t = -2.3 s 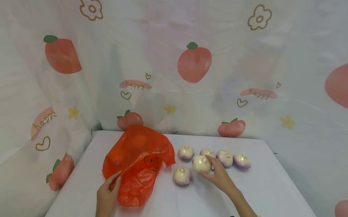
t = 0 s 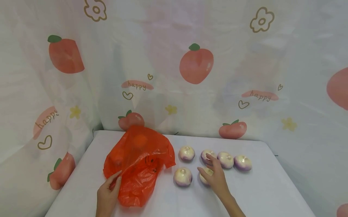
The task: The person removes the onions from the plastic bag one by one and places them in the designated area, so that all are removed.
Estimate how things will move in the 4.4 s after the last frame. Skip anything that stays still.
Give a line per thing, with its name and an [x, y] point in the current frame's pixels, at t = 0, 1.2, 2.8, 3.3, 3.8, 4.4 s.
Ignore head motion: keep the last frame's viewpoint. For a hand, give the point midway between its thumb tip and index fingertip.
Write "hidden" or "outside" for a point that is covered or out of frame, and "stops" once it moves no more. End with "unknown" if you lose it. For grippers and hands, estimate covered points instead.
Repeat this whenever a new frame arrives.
right hand: [208, 161] [151, 167] unknown

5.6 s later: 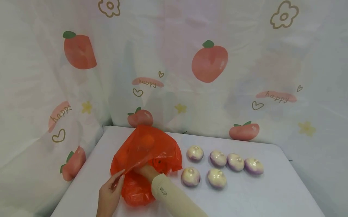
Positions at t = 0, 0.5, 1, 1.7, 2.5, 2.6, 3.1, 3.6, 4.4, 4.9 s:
white and purple onion: hidden hidden hidden [153, 167] [183, 169] [187, 169] [209, 163] [235, 166] [259, 179] [263, 184]
left hand: [131, 171] [132, 172] [133, 171] [135, 172] [139, 173] stops

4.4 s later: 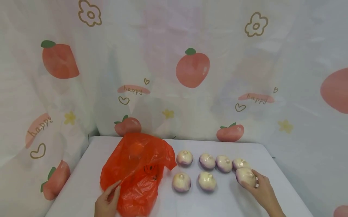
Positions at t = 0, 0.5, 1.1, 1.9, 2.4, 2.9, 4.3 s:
white and purple onion: [246, 178] [250, 182] [245, 186] [234, 183] stops
right hand: [252, 175] [257, 179] [252, 183] [241, 180] [242, 181] [226, 171] [158, 182]

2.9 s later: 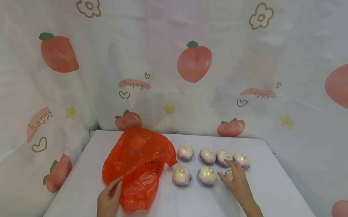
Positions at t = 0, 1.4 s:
right hand: [227, 167] [159, 177]

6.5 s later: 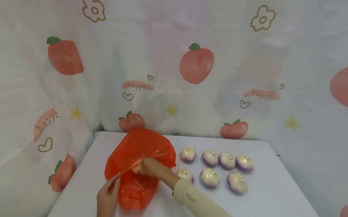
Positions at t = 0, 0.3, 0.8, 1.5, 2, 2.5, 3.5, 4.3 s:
white and purple onion: [137, 167] [140, 171] [146, 178] [161, 183] [178, 189] [196, 188] [251, 172] hidden
right hand: [145, 172] [143, 169] [153, 177] [168, 181] [186, 187] [205, 186] [260, 172] unknown

